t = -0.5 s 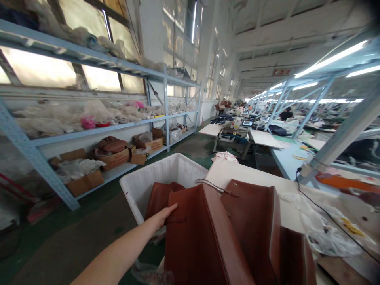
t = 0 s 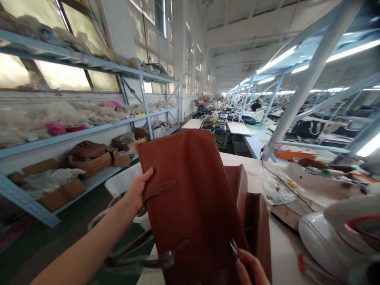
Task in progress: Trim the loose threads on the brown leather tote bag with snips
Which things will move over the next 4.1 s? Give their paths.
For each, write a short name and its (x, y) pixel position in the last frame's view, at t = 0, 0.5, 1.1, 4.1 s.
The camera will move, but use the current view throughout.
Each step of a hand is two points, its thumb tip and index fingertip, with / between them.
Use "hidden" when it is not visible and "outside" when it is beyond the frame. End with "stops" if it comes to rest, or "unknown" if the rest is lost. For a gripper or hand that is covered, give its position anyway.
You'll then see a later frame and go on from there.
brown leather tote bag: (190, 206) (240, 244) (248, 241) (258, 245)
small metal thread snips: hidden (298, 278) (207, 231) hidden
left hand: (154, 171)/(162, 174) (208, 252)/(218, 265) (198, 260)/(195, 258) outside

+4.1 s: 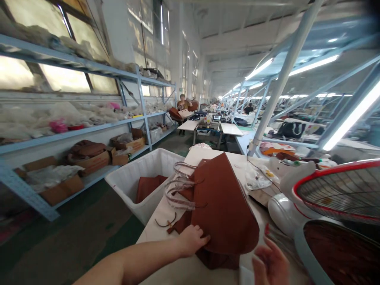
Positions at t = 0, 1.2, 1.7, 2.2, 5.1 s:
brown leather tote bag: (224, 204) (232, 210) (231, 213) (227, 201) (153, 183)
small metal thread snips: hidden (199, 230) (197, 221) (203, 190) hidden
left hand: (203, 243)/(211, 237) (191, 226)/(193, 227) (188, 227)/(189, 222) (185, 186)/(182, 188) unknown
right hand: (254, 255)/(263, 239) (204, 231)/(203, 232) (201, 223)/(201, 226) (205, 191)/(205, 192) unknown

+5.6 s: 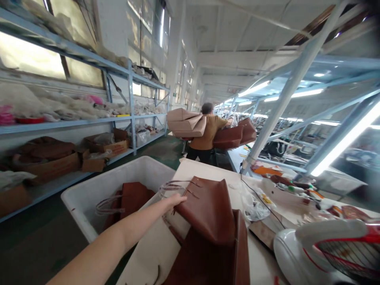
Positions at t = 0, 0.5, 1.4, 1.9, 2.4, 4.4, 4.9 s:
brown leather tote bag: (199, 247) (212, 262) (217, 267) (212, 257) (204, 230) (204, 229) (243, 218)
small metal thread snips: hidden hidden outside (194, 275) (182, 208) hidden hidden

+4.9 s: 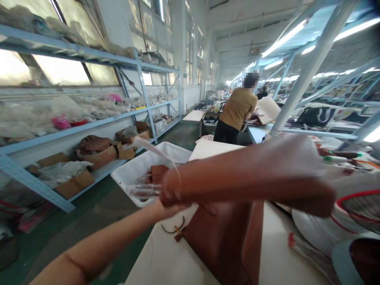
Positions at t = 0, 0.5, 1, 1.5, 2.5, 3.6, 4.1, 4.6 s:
brown leather tote bag: (246, 176) (223, 223) (222, 220) (221, 220) (209, 191) hidden hidden (159, 174)
small metal thread snips: hidden (199, 244) (201, 271) (198, 271) (187, 177) (193, 184) (235, 245) outside

